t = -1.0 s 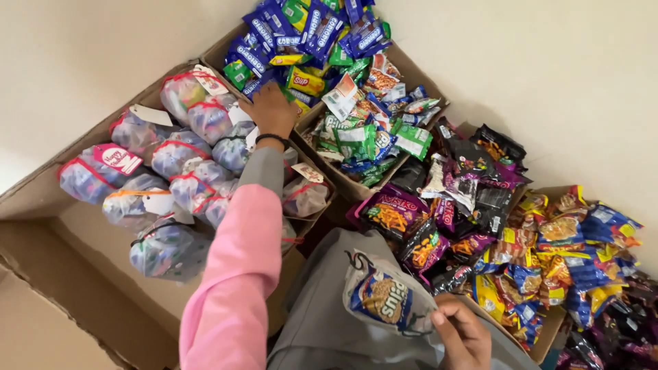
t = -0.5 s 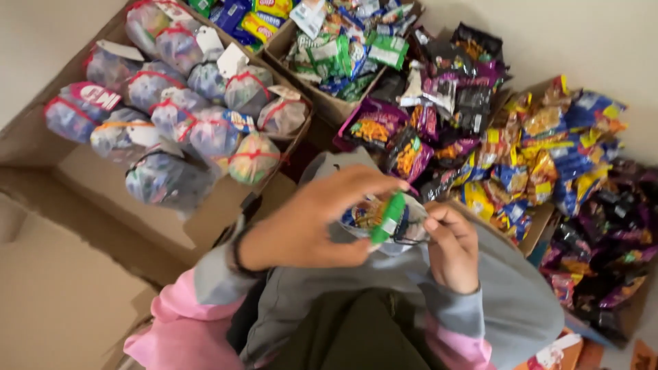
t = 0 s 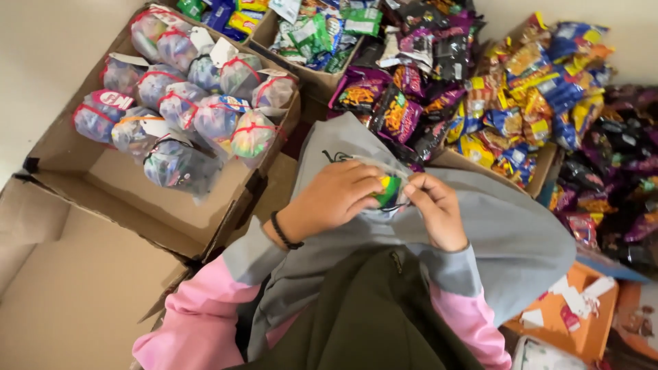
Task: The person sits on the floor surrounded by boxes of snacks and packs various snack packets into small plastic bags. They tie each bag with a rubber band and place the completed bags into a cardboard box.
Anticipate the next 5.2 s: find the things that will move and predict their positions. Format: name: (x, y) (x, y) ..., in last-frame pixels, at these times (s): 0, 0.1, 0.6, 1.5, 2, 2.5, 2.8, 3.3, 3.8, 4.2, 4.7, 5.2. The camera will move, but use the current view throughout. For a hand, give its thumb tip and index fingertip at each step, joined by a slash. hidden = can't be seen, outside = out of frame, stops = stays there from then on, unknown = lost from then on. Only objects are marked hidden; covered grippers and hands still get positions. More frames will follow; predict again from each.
clear pouch with black drawstring: (378, 187) (385, 187) (393, 192) (408, 200) (409, 200) (463, 238) (479, 235) (489, 236) (491, 236) (483, 232) (468, 227) (453, 227)
yellow and green Siip snack packet: (387, 190) (394, 190) (402, 201) (406, 198) (411, 195) (469, 229) hidden hidden hidden hidden hidden hidden
red and white paper tag: hidden hidden hidden hidden hidden hidden hidden hidden hidden (540, 297) (565, 311) (529, 261)
left hand: (381, 205)/(383, 188) (390, 230)/(390, 197) (410, 231)/(411, 220) (385, 185)/(390, 176) (381, 173)/(378, 167) (456, 184)/(466, 184) (518, 270)/(535, 268) (520, 278)/(519, 280) (519, 269)/(519, 270) (517, 264)/(519, 265) (526, 260)/(529, 256) (514, 269)/(516, 262)
right hand: (406, 187)/(405, 197) (417, 187)/(414, 196) (416, 214)/(430, 203) (424, 221)/(428, 211) (466, 226)/(463, 223) (531, 272)/(537, 268) (547, 296)/(555, 294) (551, 294)/(554, 295) (505, 284)/(510, 288) (532, 291)/(539, 293) (554, 309)/(573, 303) (521, 261)/(535, 257)

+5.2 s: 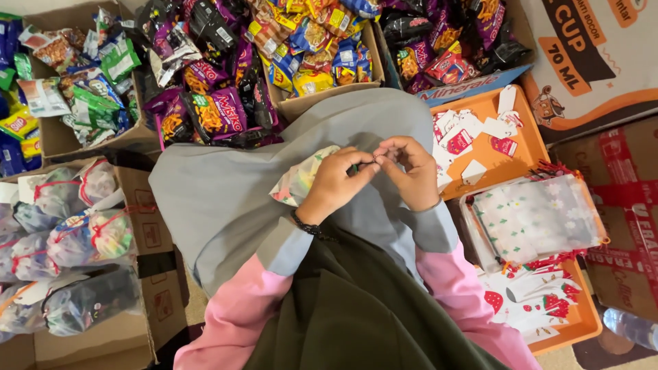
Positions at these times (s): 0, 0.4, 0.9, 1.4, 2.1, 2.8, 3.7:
clear pouch with black drawstring: (303, 178) (301, 178) (327, 173) (316, 188) (265, 209) (294, 212) (290, 180)
red and white paper tag: (381, 153) (370, 165) (366, 172) (362, 180) (337, 202) (312, 224) (304, 195)
left hand: (376, 169)/(376, 161) (367, 156)/(372, 153) (286, 136)/(295, 131) (263, 213)/(264, 212) (307, 187)/(320, 155) (303, 177)/(312, 172) (306, 212)/(279, 168)
right hand: (378, 158)/(382, 146) (371, 171)/(369, 166) (431, 149)/(422, 161) (431, 130)/(428, 134) (325, 165)/(322, 154) (312, 174)/(302, 168) (353, 124)/(348, 135)

